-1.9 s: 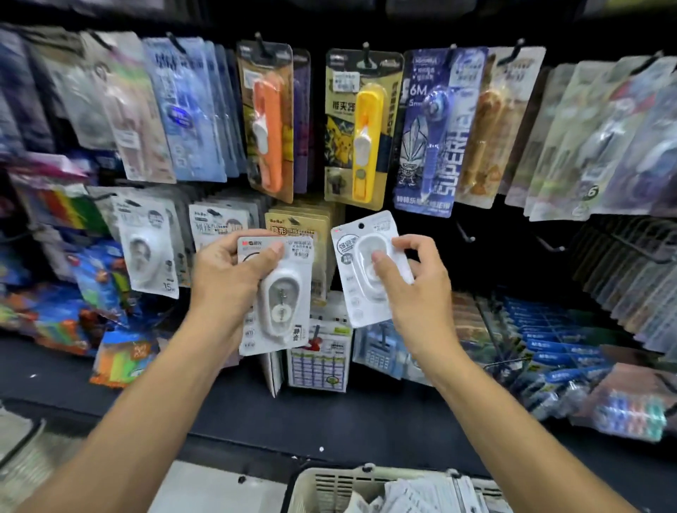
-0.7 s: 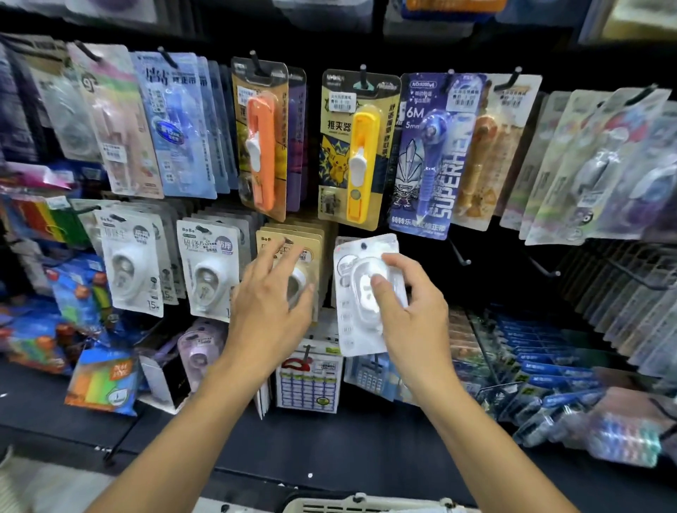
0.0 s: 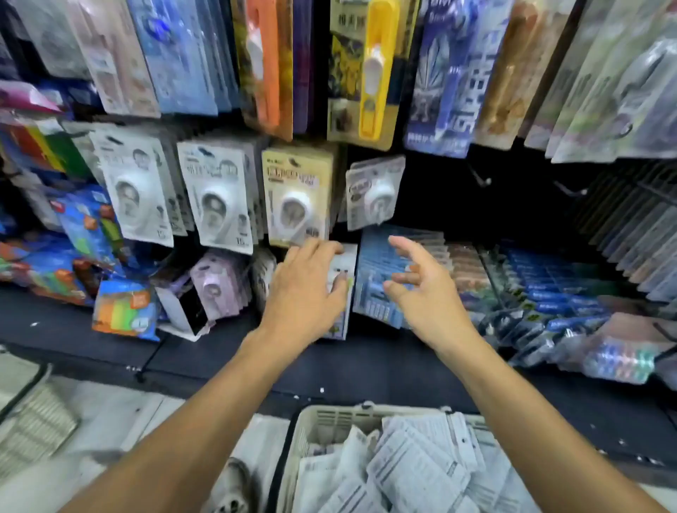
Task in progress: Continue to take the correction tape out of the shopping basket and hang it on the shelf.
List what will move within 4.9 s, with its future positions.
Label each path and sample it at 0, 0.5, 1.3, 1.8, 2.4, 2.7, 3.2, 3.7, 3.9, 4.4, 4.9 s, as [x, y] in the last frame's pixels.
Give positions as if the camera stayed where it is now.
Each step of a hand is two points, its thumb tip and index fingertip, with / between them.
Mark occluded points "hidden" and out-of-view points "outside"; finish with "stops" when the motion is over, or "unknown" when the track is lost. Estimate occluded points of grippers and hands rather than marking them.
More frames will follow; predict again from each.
white correction tape pack with price sticker: hidden hidden outside [412, 439] [372, 417] [366, 430] [364, 417] hidden hidden hidden hidden
white correction tape pack: hidden hidden hidden [442, 427] [399, 451] [393, 440] [364, 469] [349, 427] [344, 411] [332, 377] [339, 386]
white correction tape pack: hidden hidden hidden hidden hidden hidden [384, 501] [374, 441] [355, 436] [349, 423] [344, 443]
white correction tape pack with price sticker: hidden hidden hidden hidden hidden hidden hidden hidden hidden [408, 463] [410, 449]
left hand: [347, 290]/[346, 267] outside outside [425, 433]/[415, 402] [391, 434]/[383, 410] [377, 435]/[375, 409] [369, 413]/[377, 382] [399, 429]/[391, 428] [380, 427]/[358, 418] [366, 409]/[357, 405] [373, 431]/[350, 423]
right hand: [380, 298]/[379, 259] outside [390, 492]/[380, 475] [400, 411]/[379, 406] [425, 459]/[428, 434] outside/[414, 470] outside/[403, 485] [401, 440]/[382, 383] [401, 488]/[402, 443] [421, 461]/[438, 464] [388, 476]/[418, 451]

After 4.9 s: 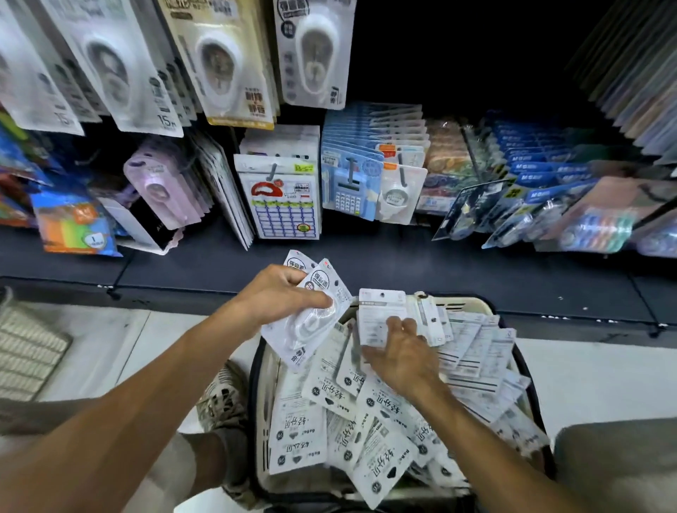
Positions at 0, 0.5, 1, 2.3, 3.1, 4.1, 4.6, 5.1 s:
white correction tape pack with price sticker: hidden hidden hidden [148, 11] [221, 36] [315, 49] hidden hidden
white correction tape pack: [299, 263] [298, 224] outside [147, 79] [265, 180] [189, 89] [273, 88] [330, 89]
white correction tape pack: [308, 315] [295, 284] [162, 48] [306, 50] hidden hidden hidden hidden
white correction tape pack with price sticker: [382, 319] [400, 300] [337, 64] hidden hidden hidden hidden hidden
left hand: [335, 301]/[315, 299] [328, 270]/[319, 263] [154, 6]/[191, 17] outside [247, 16]/[251, 25] outside outside [275, 50]/[250, 7]
right hand: [360, 343]/[391, 321] [417, 298]/[405, 303] [367, 73]/[342, 82] [314, 40]/[298, 3] [244, 31]/[268, 12] [323, 72]/[336, 42] [265, 47]/outside [323, 23]/outside

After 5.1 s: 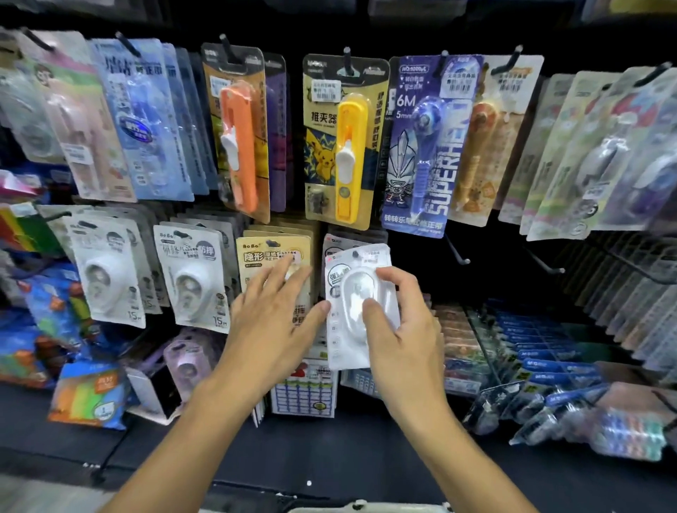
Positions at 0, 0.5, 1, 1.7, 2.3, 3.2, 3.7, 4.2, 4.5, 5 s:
white correction tape pack: [361, 307] [345, 275] stops
white correction tape pack with price sticker: hidden hidden hidden hidden outside [418, 402] [350, 304] [324, 331] [311, 343] [343, 402]
white correction tape pack: hidden hidden hidden hidden hidden [371, 370] [253, 329] [252, 330] [271, 333] [342, 377]
white correction tape pack: hidden hidden hidden hidden hidden [349, 348] [210, 268] [208, 293] [264, 319] [341, 356]
left hand: [327, 301]/[308, 261] [392, 464]/[393, 411] outside outside outside [392, 387]/[378, 355] [271, 314]/[247, 269] [269, 296]/[259, 284] [339, 393]/[322, 320] [339, 411]/[343, 323]
right hand: [368, 295]/[373, 268] [403, 462]/[397, 450] outside outside outside [421, 407]/[412, 357] [346, 287]/[367, 261] [331, 305]/[335, 312] [321, 325]/[348, 297] [344, 404]/[344, 340]

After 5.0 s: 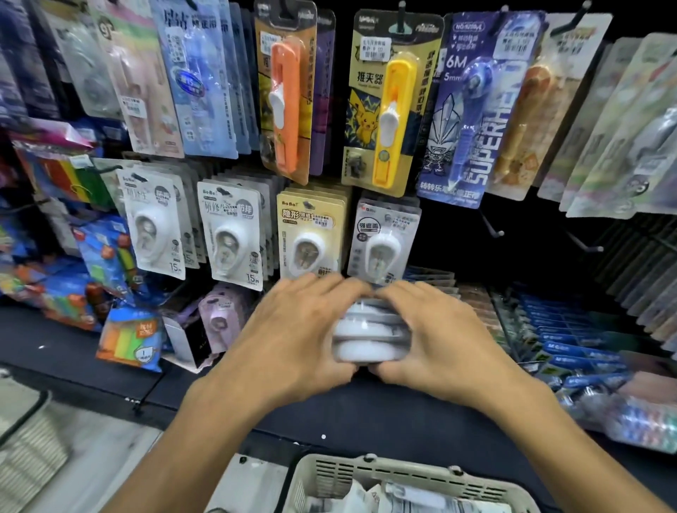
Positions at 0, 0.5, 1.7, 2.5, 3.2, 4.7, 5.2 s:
white correction tape pack with price sticker: [370, 351] [373, 284] [393, 260] [386, 259] hidden hidden hidden
white correction tape pack: [370, 330] [326, 262] [297, 249] [326, 268] [390, 268] hidden hidden
white correction tape pack: [370, 311] [300, 266] [235, 250] [270, 270] [289, 277] [378, 242] [379, 231]
left hand: [366, 358]/[375, 280] [351, 265]/[350, 256] [279, 243]/[258, 217] [312, 261]/[293, 235] [300, 244]/[292, 230] [338, 301]/[336, 241] [345, 317]/[338, 258]
right hand: [370, 355]/[373, 298] [383, 268]/[371, 251] [395, 246]/[398, 249] [377, 263]/[419, 248] [387, 252]/[405, 230] [379, 291]/[358, 246] [384, 307]/[370, 274]

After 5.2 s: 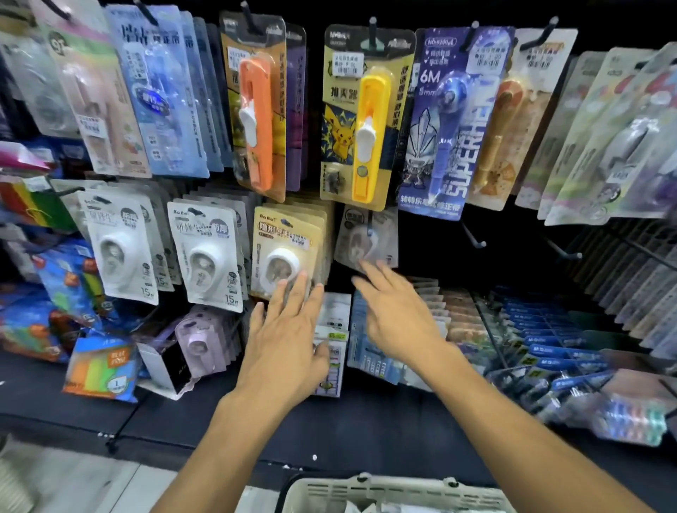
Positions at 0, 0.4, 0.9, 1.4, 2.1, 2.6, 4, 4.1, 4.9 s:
white correction tape pack: hidden hidden outside outside [382, 489] [441, 484] [372, 253] [382, 253] [408, 266]
white BoBo correction tape pack: hidden hidden hidden hidden hidden outside [470, 305] [478, 319] [477, 301]
white BoBo correction tape pack: hidden hidden hidden hidden hidden hidden [329, 297] [337, 298] [369, 308]
white BoBo correction tape pack: hidden hidden hidden hidden outside outside [317, 383] [325, 388] [359, 392]
left hand: [331, 337]/[321, 277] outside outside outside/[428, 507] [392, 499]/[387, 479] [431, 509]/[422, 498] [358, 290]/[346, 264] [372, 296]/[353, 268] [407, 303]/[380, 275]
right hand: [371, 323]/[354, 290] outside outside outside outside [431, 478]/[417, 489] [492, 286]/[482, 316] [498, 296]/[485, 319] [494, 285]/[520, 270]

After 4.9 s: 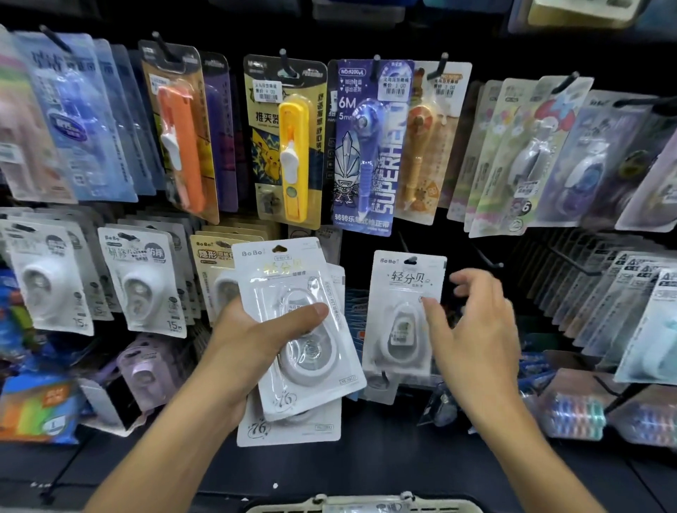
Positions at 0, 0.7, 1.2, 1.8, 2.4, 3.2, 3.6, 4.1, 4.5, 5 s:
white correction tape pack: [336, 283] [309, 261] [333, 278] [304, 327] [295, 312] [327, 353] [330, 300] [308, 267] [308, 267] hidden
white BoBo correction tape pack: [403, 314] [395, 281] [387, 251] [387, 251] [387, 251] [387, 251] hidden hidden hidden hidden
white BoBo correction tape pack: [298, 328] [400, 314] [431, 327] hidden hidden hidden hidden hidden hidden hidden
white BoBo correction tape pack: [290, 415] [314, 360] [309, 354] [367, 317] [421, 332] [394, 272] [394, 272] [394, 272] [394, 272] hidden
left hand: [332, 321]/[312, 293] [330, 344]/[320, 304] [334, 336]/[314, 298] [351, 330]/[333, 295] [307, 304]/[300, 281] [323, 372]/[319, 351] [267, 298]/[229, 241] [283, 322]/[259, 266] outside outside
right hand: [424, 297]/[447, 281] [424, 325]/[438, 308] [442, 337]/[455, 321] [362, 353]/[374, 320] [421, 346]/[440, 312] [338, 369]/[324, 328] [336, 323]/[330, 321] [319, 357]/[328, 335] outside outside

